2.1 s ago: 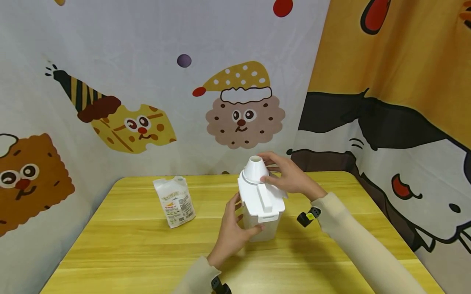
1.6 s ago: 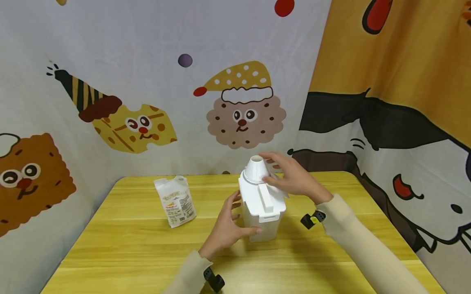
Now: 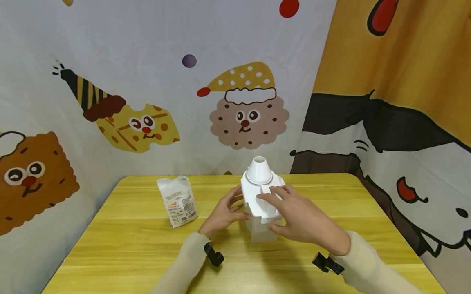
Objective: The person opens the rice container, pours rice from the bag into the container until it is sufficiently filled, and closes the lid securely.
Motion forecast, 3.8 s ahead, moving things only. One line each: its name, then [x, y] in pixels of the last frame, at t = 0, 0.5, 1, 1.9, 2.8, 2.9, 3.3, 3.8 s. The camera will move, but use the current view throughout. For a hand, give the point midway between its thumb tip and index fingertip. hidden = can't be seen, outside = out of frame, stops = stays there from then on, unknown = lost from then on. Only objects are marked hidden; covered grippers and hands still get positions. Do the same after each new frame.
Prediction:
right hand: [265, 213] [268, 213] [269, 214] [267, 215] [266, 202] [265, 200] [268, 199] [269, 198]

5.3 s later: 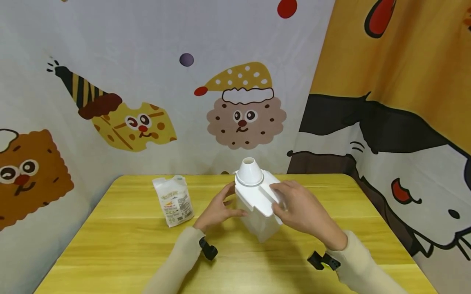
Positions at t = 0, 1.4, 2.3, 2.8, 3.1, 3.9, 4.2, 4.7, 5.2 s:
left hand: [244, 197] [245, 204] [240, 199] [241, 201] [241, 202] [245, 212] [245, 211] [246, 207] [249, 207]
right hand: [275, 197] [278, 194] [269, 199] [271, 198] [274, 197] [278, 195] [278, 194] [274, 199] [269, 211]

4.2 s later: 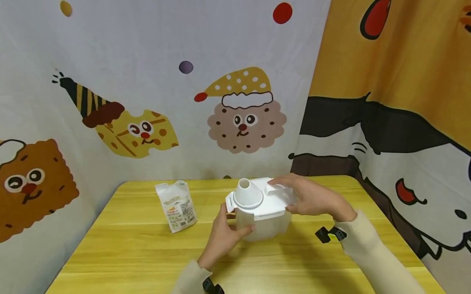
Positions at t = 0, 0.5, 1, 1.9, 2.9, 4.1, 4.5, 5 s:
right hand: [279, 197] [275, 202] [270, 214] [268, 216] [263, 211] [270, 218] [267, 217] [267, 200]

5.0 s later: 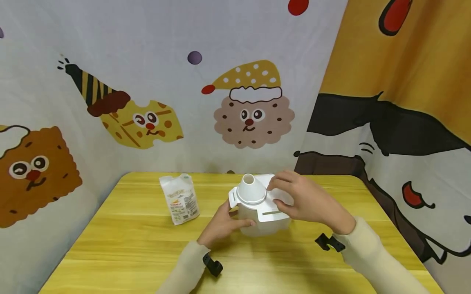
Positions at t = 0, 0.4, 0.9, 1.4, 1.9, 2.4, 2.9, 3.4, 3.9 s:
white lid with spout: [265, 194] [267, 195] [265, 195] [267, 194] [270, 187] [285, 179] [304, 173] [318, 178] [318, 190]
right hand: [273, 198] [273, 188] [275, 187] [275, 186] [281, 181] [298, 174] [318, 171] [333, 175] [332, 189]

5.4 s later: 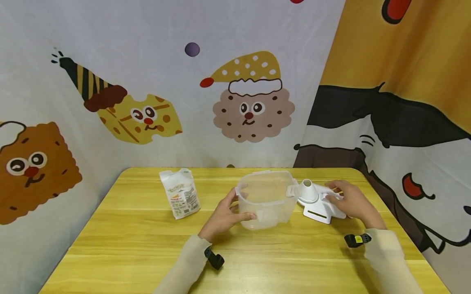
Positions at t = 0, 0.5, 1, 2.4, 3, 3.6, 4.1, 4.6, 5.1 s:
white lid with spout: [319, 200] [338, 204] stops
left hand: [252, 201] [252, 201] [252, 200] [252, 201] [249, 202] [231, 202] [209, 196] [179, 185] [170, 189]
right hand: [327, 191] [321, 182] [305, 185] [284, 190] stops

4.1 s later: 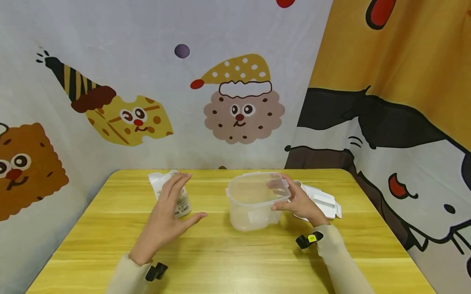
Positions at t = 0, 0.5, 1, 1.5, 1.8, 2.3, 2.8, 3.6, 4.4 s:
white rice bag: [163, 189] [163, 189] [163, 189] [172, 195] [172, 195] [171, 197] [172, 197] [171, 199] [176, 192]
left hand: [198, 197] [168, 186] [160, 191] [170, 199] [173, 201] [174, 201] [174, 200] [174, 202] [179, 197]

